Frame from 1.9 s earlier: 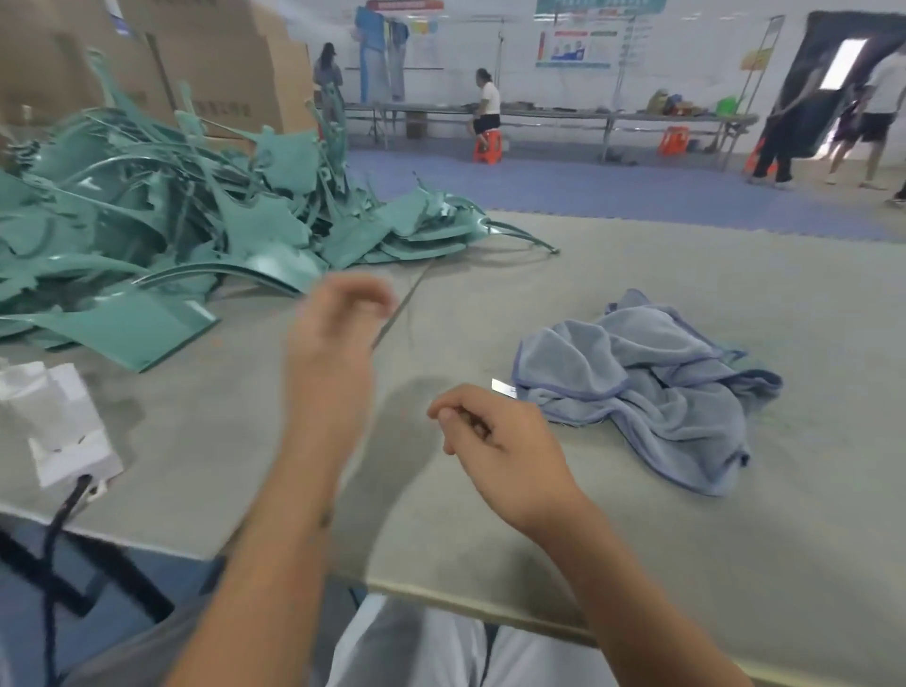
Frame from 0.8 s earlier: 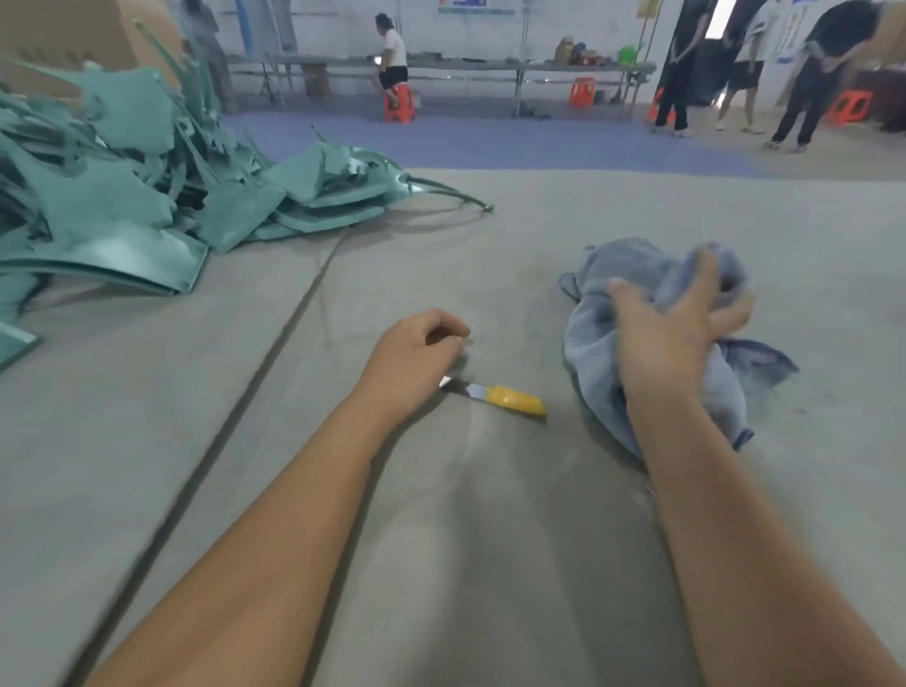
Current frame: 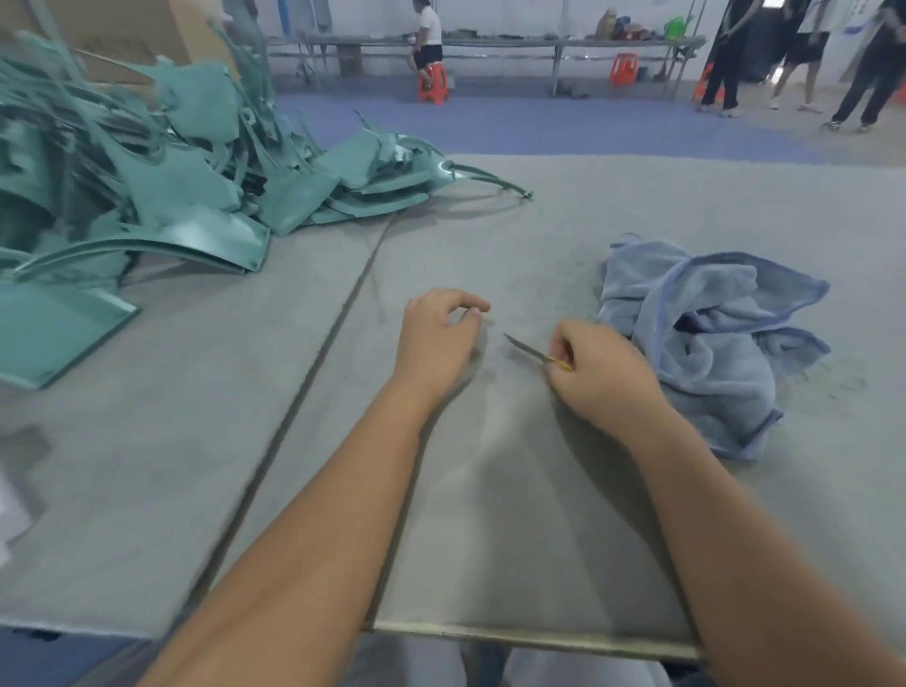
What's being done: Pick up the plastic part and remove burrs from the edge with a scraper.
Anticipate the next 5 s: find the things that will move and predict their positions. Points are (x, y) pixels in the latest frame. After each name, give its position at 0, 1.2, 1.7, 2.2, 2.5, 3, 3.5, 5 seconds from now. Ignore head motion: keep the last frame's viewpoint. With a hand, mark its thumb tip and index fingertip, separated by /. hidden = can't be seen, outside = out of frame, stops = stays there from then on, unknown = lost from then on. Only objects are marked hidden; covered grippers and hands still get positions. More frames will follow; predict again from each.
yellow-handled scraper knife: (545, 357) (586, 337) (586, 337) (586, 337) (586, 337) (586, 337) (566, 340) (525, 294)
green plastic part with curved arm: (202, 238) (202, 238) (284, 251) (418, 283) (456, 285) (447, 296) (456, 300) (447, 265)
green plastic part with curved arm: hidden hidden (245, 284) (313, 317) (247, 297) (227, 304) stops
left hand: (473, 312)/(492, 311) (131, 208)/(149, 205) (200, 254)/(171, 228) (286, 276)/(281, 242) (186, 280)/(157, 235) (425, 298)/(418, 288) (416, 286)/(415, 273) (441, 283)/(440, 274)
right hand: (553, 357)/(558, 361) (297, 357)/(290, 356) (355, 311)/(363, 270) (379, 329)/(379, 296) (409, 310)/(407, 303) (487, 282)/(477, 285) (576, 341)/(587, 354) (526, 293)/(517, 304)

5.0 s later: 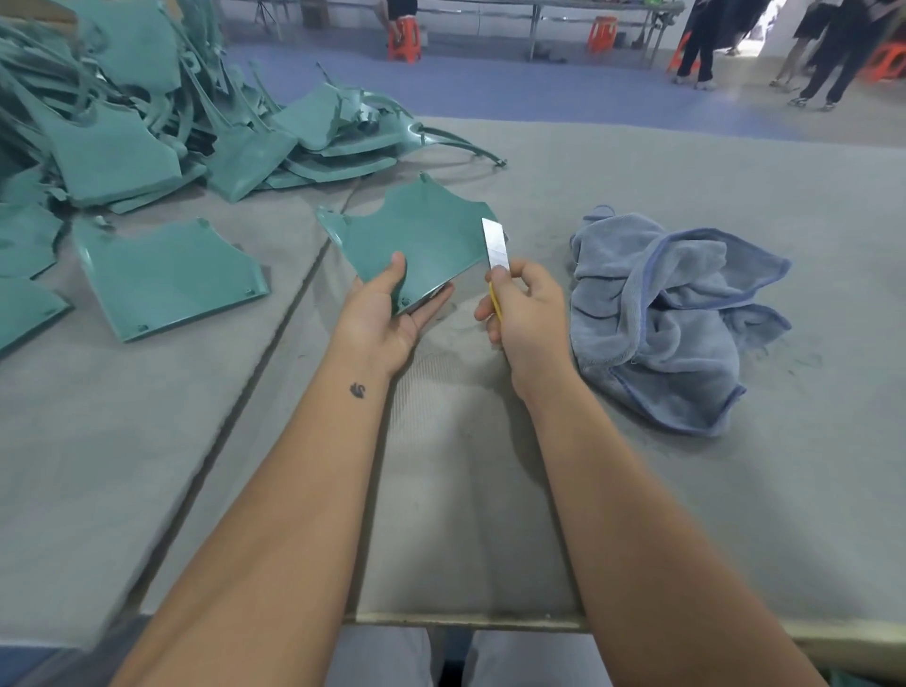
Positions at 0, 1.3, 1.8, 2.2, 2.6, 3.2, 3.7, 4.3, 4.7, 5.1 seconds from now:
yellow-handled scraper knife: (497, 269) (496, 276) (436, 306) (482, 277) (451, 298) (464, 287) (477, 283) (533, 276) (514, 271) (501, 275)
green plastic part with curved arm: (418, 237) (434, 243) (440, 223) (435, 230) (437, 225) (450, 231) (454, 229) (425, 243) (414, 238) (407, 239)
left hand: (409, 257)/(409, 247) (413, 271)/(424, 248) (401, 259)/(420, 251) (399, 264)/(414, 255) (401, 265)/(416, 251) (409, 266)/(426, 254) (418, 264)/(435, 254) (389, 263)/(398, 249) (405, 275)/(392, 240) (396, 276)/(386, 241)
right hand: (499, 268)/(489, 280) (507, 256)/(469, 288) (450, 303)/(446, 319) (484, 283)/(478, 294) (462, 293)/(457, 311) (473, 287)/(467, 299) (487, 281)/(481, 290) (546, 255)/(524, 265) (516, 273)/(507, 276) (502, 283)/(495, 291)

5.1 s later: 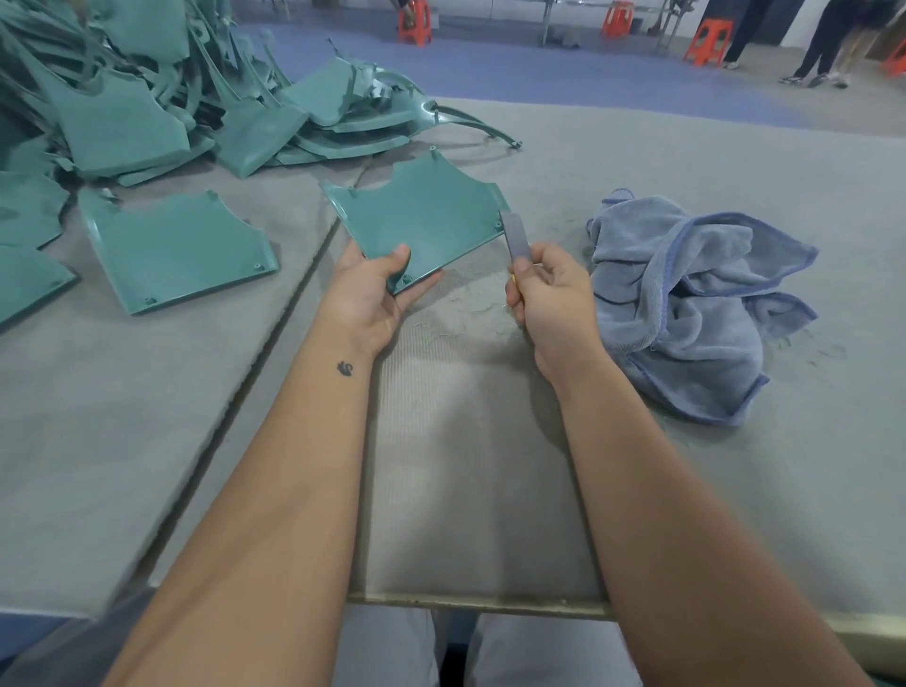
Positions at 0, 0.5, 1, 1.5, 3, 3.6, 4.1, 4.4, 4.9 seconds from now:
yellow-handled scraper knife: (518, 255) (515, 254) (518, 251) (484, 268) (542, 248) (502, 250) (488, 243) (458, 268) (490, 257)
green plastic part with curved arm: (422, 217) (422, 214) (421, 213) (425, 214) (477, 240) (464, 247) (444, 230) (468, 223) (469, 229)
left hand: (409, 254)/(400, 218) (410, 253)/(401, 218) (410, 253)/(400, 217) (411, 251)/(400, 216) (409, 265)/(439, 227) (445, 231)/(472, 244) (446, 250)/(442, 238) (447, 257)/(459, 246) (447, 260)/(458, 245)
right hand: (519, 264)/(512, 272) (518, 264)/(508, 273) (520, 261)/(512, 269) (492, 276)/(485, 288) (539, 242)/(530, 252) (497, 259)/(482, 257) (497, 243)/(488, 276) (469, 265)/(473, 293) (499, 251)/(495, 276)

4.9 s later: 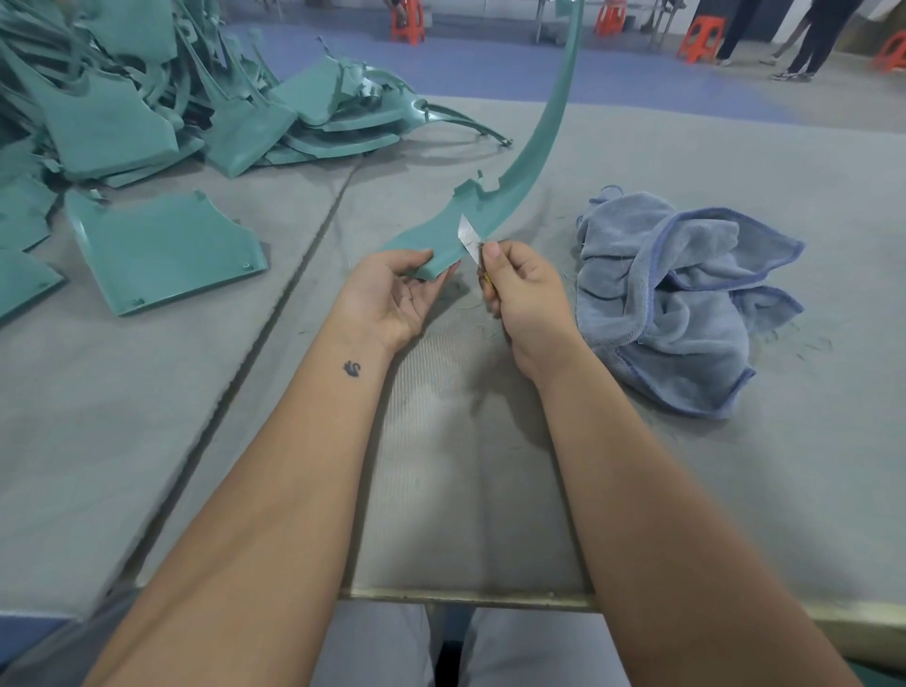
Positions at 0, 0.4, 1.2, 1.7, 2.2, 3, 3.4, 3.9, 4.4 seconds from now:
yellow-handled scraper knife: (477, 255) (495, 243) (525, 241) (484, 244) (435, 266) (449, 255) (454, 267) (464, 257) (481, 243)
green plastic part with curved arm: (456, 227) (455, 232) (449, 254) (426, 233) (441, 208) (454, 214) (449, 204) (441, 211) (443, 222)
left hand: (435, 258)/(445, 243) (430, 260)/(438, 246) (388, 273)/(399, 267) (413, 248)/(415, 245) (419, 240)/(428, 237) (423, 250)/(435, 246) (416, 243)/(431, 240) (414, 247)/(431, 244) (413, 251)/(433, 250)
right hand: (486, 248)/(482, 273) (505, 240)/(497, 265) (537, 233)/(522, 249) (470, 251)/(470, 271) (448, 264)/(451, 295) (459, 254)/(455, 283) (460, 259)/(442, 260) (472, 261)/(456, 270) (486, 250)/(470, 257)

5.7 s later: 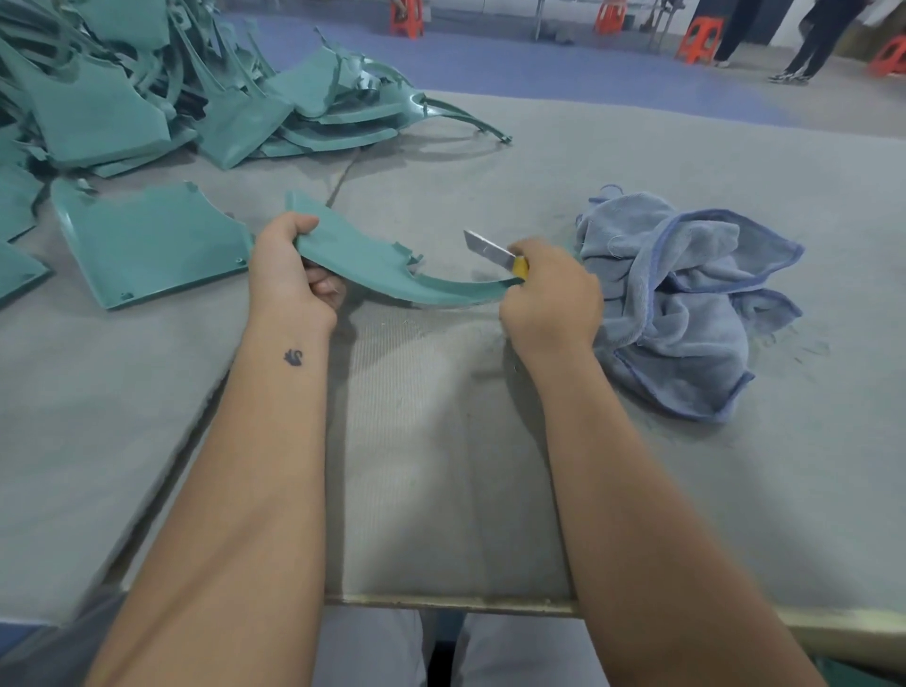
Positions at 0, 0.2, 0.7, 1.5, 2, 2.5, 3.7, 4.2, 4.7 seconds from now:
yellow-handled scraper knife: (507, 259) (491, 281) (473, 279) (526, 240) (463, 245) (442, 263) (459, 257) (458, 269) (448, 257)
green plastic part with curved arm: (365, 259) (349, 247) (376, 229) (471, 206) (460, 201) (483, 193) (509, 216) (516, 209) (521, 195)
left hand: (319, 230)/(308, 243) (300, 203)/(300, 217) (372, 214)/(410, 230) (493, 251)/(495, 270) (428, 249)/(451, 269) (435, 213)/(468, 255) (457, 262)/(480, 267) (450, 254)/(460, 269) (465, 262)/(480, 247)
right hand: (533, 287)/(513, 247) (508, 286)/(502, 279) (473, 287)/(505, 301) (500, 233)/(483, 269) (460, 235)/(449, 273) (453, 258)/(456, 291) (470, 249)/(465, 284) (466, 252)/(460, 283) (465, 263)/(471, 292)

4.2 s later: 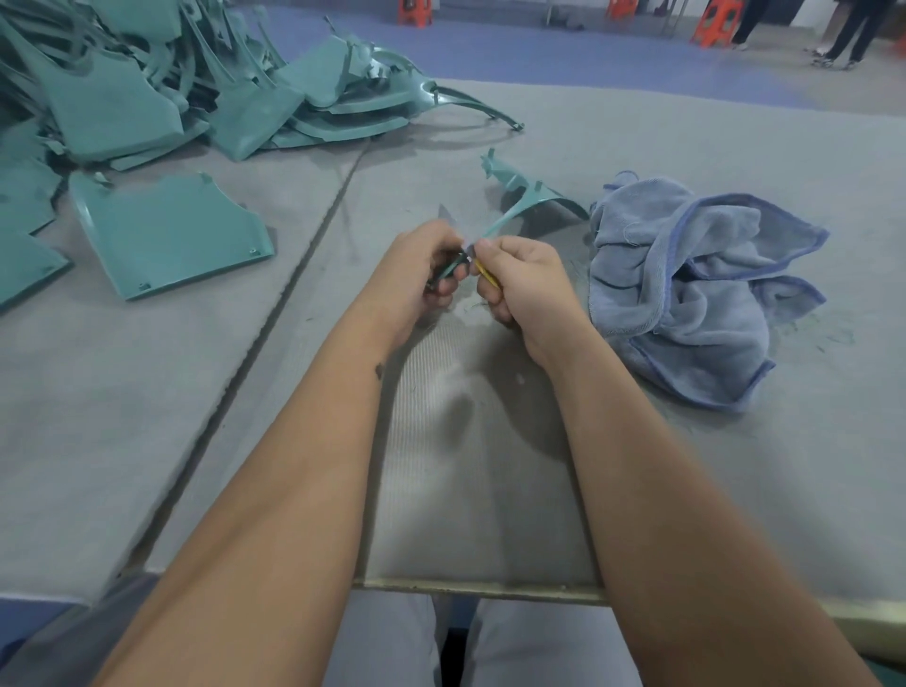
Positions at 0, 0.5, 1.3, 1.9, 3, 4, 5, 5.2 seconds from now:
yellow-handled scraper knife: (471, 258) (462, 245) (460, 246) (495, 237) (523, 220) (476, 231) (469, 223) (469, 232)
green plastic part with curved arm: (531, 195) (536, 181) (533, 192) (525, 204) (535, 204) (559, 198) (516, 160) (518, 218)
left hand: (463, 242)/(473, 257) (479, 250)/(493, 235) (482, 245)/(486, 248) (452, 249)/(465, 250) (466, 234)/(480, 265) (491, 226)/(486, 263) (468, 227)/(466, 252) (466, 239)/(470, 274)
right hand: (479, 240)/(473, 272) (478, 251)/(484, 281) (479, 243)/(486, 279) (504, 230)/(506, 259) (532, 217)/(522, 249) (491, 231)/(499, 267) (480, 229)/(461, 260) (482, 239)/(477, 271)

